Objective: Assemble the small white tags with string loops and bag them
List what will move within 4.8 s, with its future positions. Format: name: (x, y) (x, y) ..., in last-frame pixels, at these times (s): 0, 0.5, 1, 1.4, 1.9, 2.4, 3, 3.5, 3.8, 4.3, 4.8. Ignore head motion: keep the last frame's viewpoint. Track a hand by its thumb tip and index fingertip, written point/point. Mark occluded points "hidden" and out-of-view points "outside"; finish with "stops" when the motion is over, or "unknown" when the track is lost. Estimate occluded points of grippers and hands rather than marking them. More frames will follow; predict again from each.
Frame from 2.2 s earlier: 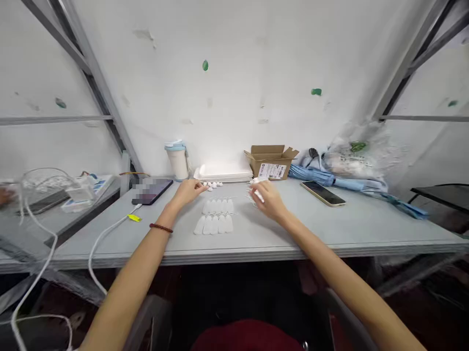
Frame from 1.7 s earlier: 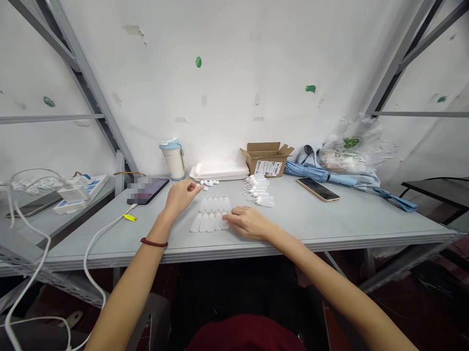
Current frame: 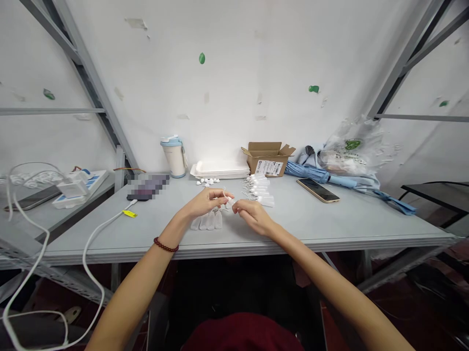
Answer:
small translucent plastic bottle: (232, 204) (238, 200) (241, 197) (240, 197) (240, 199) (241, 199) (240, 199) (240, 201) (240, 197) (239, 200) (240, 202)
left hand: (232, 199)/(234, 202) (235, 198)/(232, 206) (237, 195)/(237, 197) (236, 193)/(235, 204) (238, 198)/(234, 209) (237, 193)/(231, 209) (238, 197)/(234, 207) (239, 201)/(235, 207) (238, 197)/(234, 204) (237, 192)/(231, 208) (237, 199)/(230, 211)
right hand: (240, 211)/(235, 216) (241, 203)/(236, 202) (243, 193)/(245, 202) (242, 196)/(243, 202) (242, 196)/(243, 205) (240, 198)/(241, 204) (240, 198)/(241, 205) (239, 198)/(242, 208) (239, 199)/(237, 197) (237, 204)/(237, 199) (239, 199)/(242, 211)

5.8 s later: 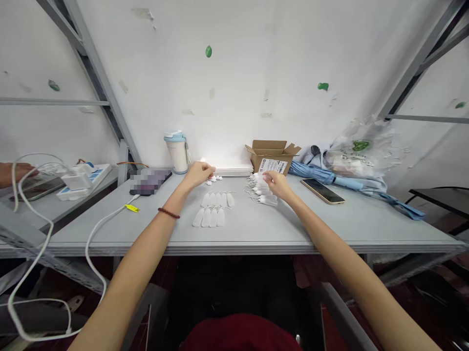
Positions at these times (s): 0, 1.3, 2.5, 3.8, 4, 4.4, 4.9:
small translucent plastic bottle: (230, 200) (230, 200) (234, 192) (242, 200) stops
small white cap: hidden (211, 181) (217, 182) (235, 197) (235, 200) stops
left hand: (215, 169)/(214, 176) (208, 184)/(213, 184) (219, 184)/(215, 187) (237, 199)/(235, 196) (238, 203)/(236, 200) (238, 197)/(230, 209) (239, 205)/(234, 207)
right hand: (266, 179)/(261, 178) (243, 190)/(238, 190) (236, 202)/(231, 202) (248, 207)/(245, 211) (249, 207)/(247, 210) (248, 207)/(246, 207) (247, 206)/(246, 206)

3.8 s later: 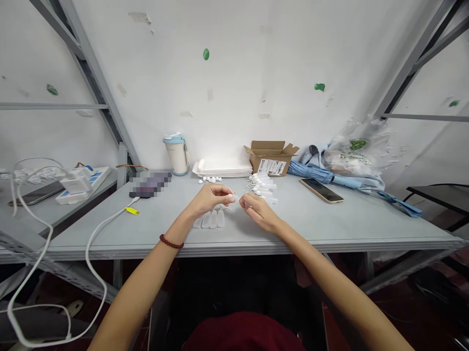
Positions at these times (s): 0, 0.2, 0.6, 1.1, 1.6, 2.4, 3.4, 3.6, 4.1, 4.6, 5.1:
left hand: (237, 199)/(234, 197) (237, 203)/(235, 200) (238, 197)/(230, 209) (238, 206)/(233, 208) (236, 198)/(237, 200) (236, 196)/(235, 201) (238, 195)/(233, 209) (238, 200)/(232, 209) (238, 198)/(235, 201) (237, 193)/(231, 205) (239, 201)/(235, 202)
right hand: (247, 208)/(245, 211) (248, 207)/(247, 210) (248, 207)/(246, 207) (246, 207)/(245, 206) (246, 203)/(246, 201) (247, 201)/(247, 202) (247, 201)/(248, 201) (247, 201)/(248, 200) (245, 198)/(246, 197) (244, 197)/(243, 195) (245, 194)/(243, 199)

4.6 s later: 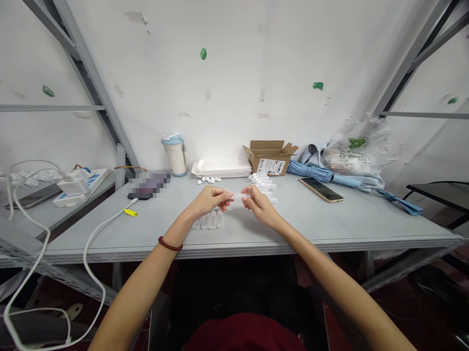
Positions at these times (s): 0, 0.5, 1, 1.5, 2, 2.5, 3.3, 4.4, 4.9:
left hand: (236, 194)/(231, 205) (238, 202)/(235, 203) (235, 190)/(231, 207) (237, 195)/(230, 207) (238, 200)/(233, 206) (238, 192)/(231, 207) (232, 191)/(227, 198) (200, 181)/(203, 182) (198, 185)/(202, 184)
right hand: (243, 197)/(243, 196) (245, 194)/(242, 199) (243, 197)/(237, 192) (241, 200)/(237, 197) (243, 197)/(251, 207) (242, 197)/(238, 195) (247, 191)/(242, 194) (238, 199)/(237, 202) (222, 215)/(234, 219)

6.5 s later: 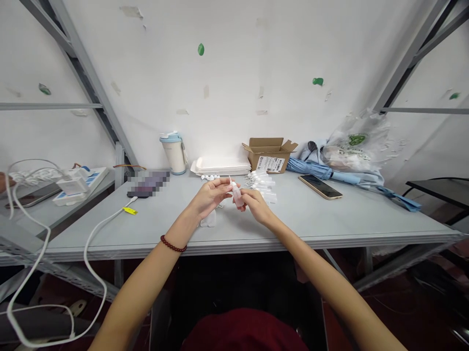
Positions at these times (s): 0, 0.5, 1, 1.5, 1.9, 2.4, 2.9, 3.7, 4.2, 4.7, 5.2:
small translucent plastic bottle: (237, 197) (240, 191) (240, 190) (238, 191) (241, 190) (241, 191) (240, 188) (240, 190) (240, 187) (242, 190) (282, 164)
small white cap: (233, 185) (231, 188) (231, 187) (231, 189) (233, 188) (233, 189) (231, 186) (232, 190) (232, 186) (235, 190) (275, 163)
left hand: (234, 186)/(235, 183) (234, 189)/(233, 187) (234, 187)/(233, 188) (235, 185)/(226, 198) (237, 192)/(235, 189) (233, 184)/(230, 194) (235, 188)/(235, 189) (237, 192)/(233, 201) (235, 183)/(232, 197) (238, 191)/(234, 201) (231, 187)/(233, 188)
right hand: (240, 197)/(236, 204) (241, 187)/(243, 188) (242, 183)/(245, 187) (239, 184)/(242, 189) (243, 180)/(245, 187) (235, 188)/(240, 187) (241, 185)/(241, 188) (243, 184)/(246, 196) (244, 182)/(241, 186) (242, 182)/(250, 195) (279, 164)/(279, 161)

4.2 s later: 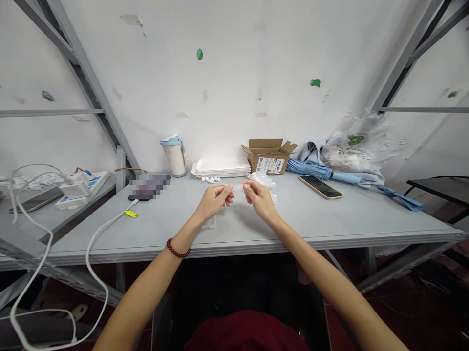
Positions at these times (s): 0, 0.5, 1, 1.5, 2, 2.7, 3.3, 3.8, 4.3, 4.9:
small translucent plastic bottle: (240, 189) (242, 192) (282, 165) (275, 185) (284, 193) stops
small translucent plastic bottle: hidden hidden hidden hidden (223, 200) (223, 202) (230, 193) (233, 193) (238, 197) (239, 200)
small white cap: (232, 188) (235, 192) (274, 164) (269, 184) (277, 194) stops
small white cap: hidden hidden hidden hidden hidden (211, 182) (211, 181) (224, 191) (229, 193) (233, 198)
left hand: (235, 185)/(233, 199) (238, 192)/(234, 202) (231, 189)/(233, 190) (226, 187)/(229, 186) (200, 179)/(204, 179) (212, 183)/(215, 183) (213, 182)/(207, 187) (231, 194)/(227, 192) (232, 193)/(234, 196) (238, 195)/(231, 205)
right hand: (244, 184)/(241, 187) (242, 184)/(250, 197) (279, 166)/(278, 163) (272, 187)/(269, 183) (247, 193)/(244, 195) (222, 198)/(219, 201) (227, 196)/(226, 195) (239, 197)/(237, 200) (242, 196)/(242, 195) (243, 197)/(243, 194)

